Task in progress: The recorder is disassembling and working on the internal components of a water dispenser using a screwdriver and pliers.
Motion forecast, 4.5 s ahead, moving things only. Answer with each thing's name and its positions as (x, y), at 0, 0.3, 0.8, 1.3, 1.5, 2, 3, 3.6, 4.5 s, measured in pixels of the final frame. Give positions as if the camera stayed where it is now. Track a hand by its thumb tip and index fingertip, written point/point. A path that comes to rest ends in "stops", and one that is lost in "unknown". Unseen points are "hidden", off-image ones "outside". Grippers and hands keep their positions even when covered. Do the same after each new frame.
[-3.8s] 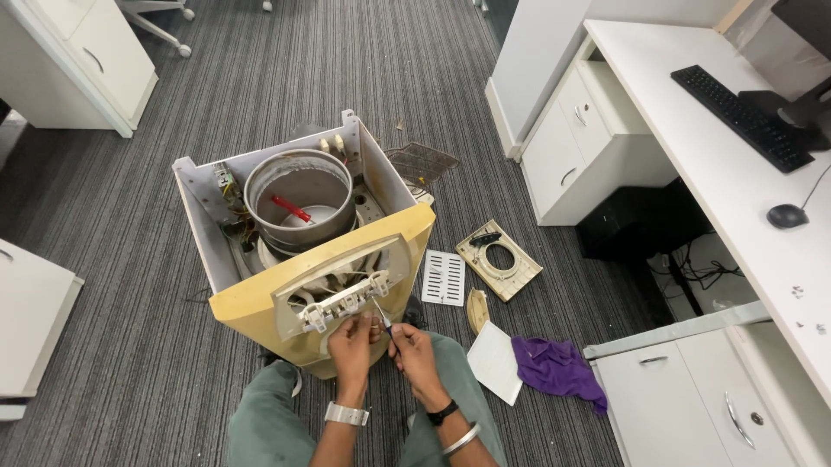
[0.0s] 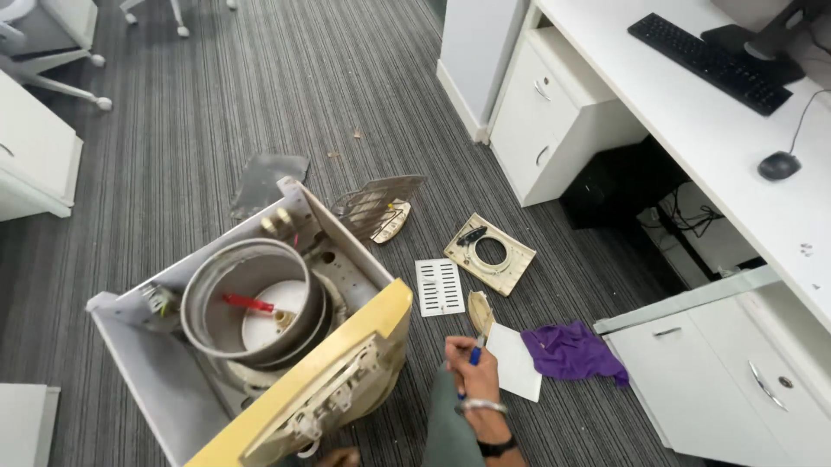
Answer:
blue-handled screwdriver: (475, 355) outside outside outside outside outside (427, 443) stops
small metal screw: hidden hidden (369, 454) (369, 444) (373, 445) (373, 439) (397, 398) (396, 394) (393, 401)
left hand: (349, 445)/(356, 444) (386, 448)/(405, 441) (360, 456)/(374, 442) (356, 448)/(368, 437) (360, 446)/(372, 436) (363, 440)/(372, 428) (348, 399)/(341, 362) (369, 431)/(363, 421) (357, 377)/(361, 372)
right hand: (446, 348)/(447, 343) outside outside outside outside outside/(398, 458) (430, 448)/(417, 429) stops

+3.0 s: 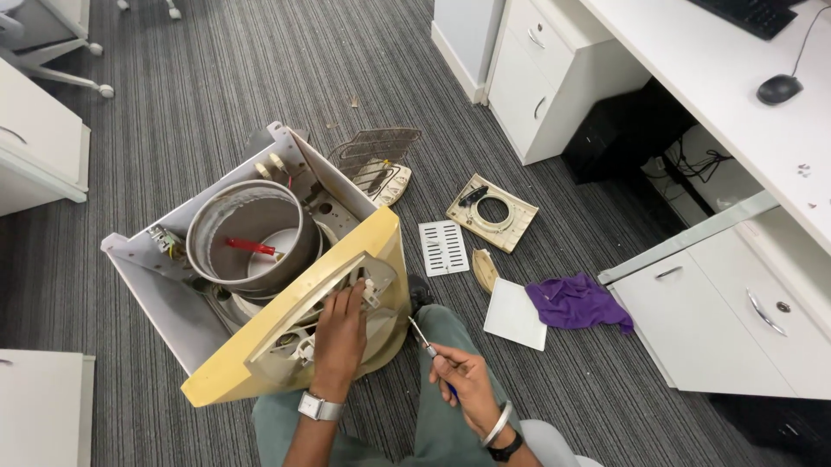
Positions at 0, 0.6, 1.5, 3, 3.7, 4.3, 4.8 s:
blue-handled screwdriver: (435, 355) (432, 351) (431, 356) (411, 327) (410, 325) (407, 325) (409, 334)
small metal screw: (409, 318) (408, 315) (405, 322) (385, 301) hidden hidden hidden
left hand: (366, 315)/(359, 282) (383, 337)/(378, 327) (374, 303)/(378, 302) (383, 309)/(385, 298) (382, 307)/(388, 304) (380, 307)/(385, 304) (382, 303)/(390, 298)
right hand: (438, 357)/(427, 346) (434, 354)/(425, 342) (433, 360)/(424, 348) (410, 332)/(406, 324) (411, 332)/(407, 323) (409, 329)/(406, 327) (409, 322)/(402, 339)

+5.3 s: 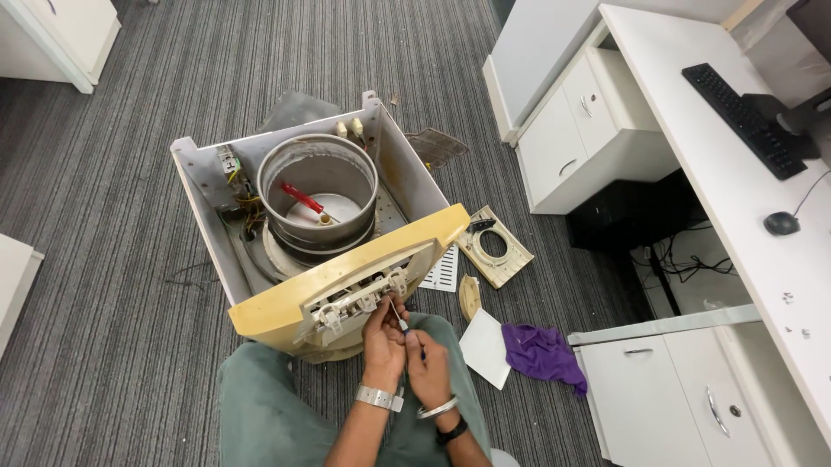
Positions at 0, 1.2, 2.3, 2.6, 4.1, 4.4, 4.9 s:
right hand: (408, 334)/(403, 336) (412, 336)/(410, 343) (416, 342)/(406, 357) (412, 353)/(417, 352) (418, 354)/(410, 357) (418, 349)/(415, 350) (415, 343)/(418, 339)

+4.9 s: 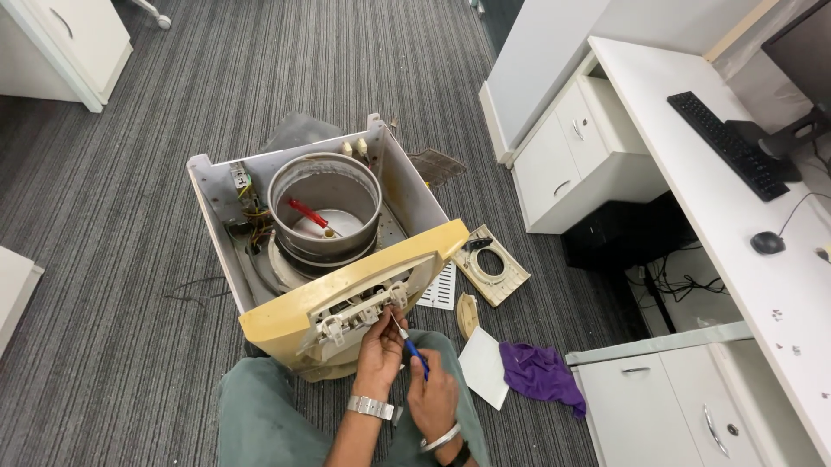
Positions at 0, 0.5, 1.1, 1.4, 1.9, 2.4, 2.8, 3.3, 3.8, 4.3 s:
left hand: (385, 313)/(388, 308) (383, 311)/(386, 307) (372, 319)/(358, 297) (365, 323)/(361, 298) (363, 331)/(362, 299) (363, 331)/(363, 299) (362, 327)/(362, 296) (359, 335)/(363, 296) stops
right hand: (414, 356)/(417, 353) (411, 353)/(405, 361) (409, 350)/(415, 346) (414, 345)/(403, 359) (414, 338)/(402, 357) (405, 340)/(397, 353) (412, 336)/(401, 352) (410, 345)/(406, 343) stops

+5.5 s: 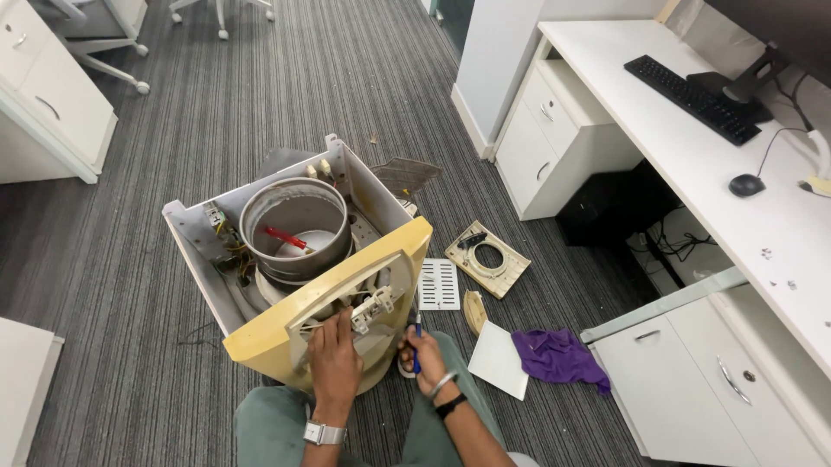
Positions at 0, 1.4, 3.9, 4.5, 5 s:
blue-handled screwdriver: (417, 340) (399, 326) (798, 322) (781, 304) (453, 357)
right hand: (409, 328)/(406, 337) (386, 312)/(383, 314) (782, 319)/(788, 321) (754, 296)/(749, 295) (435, 376)/(433, 374)

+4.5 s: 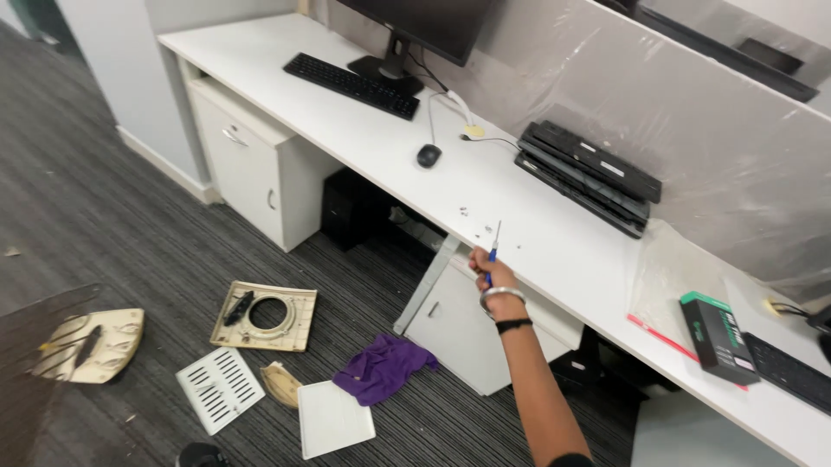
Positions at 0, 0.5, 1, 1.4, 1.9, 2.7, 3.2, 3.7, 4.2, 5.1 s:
blue-handled screwdriver: (492, 256) outside outside outside outside outside outside outside outside outside
right hand: (475, 258)/(472, 258) outside outside outside outside outside outside outside outside outside

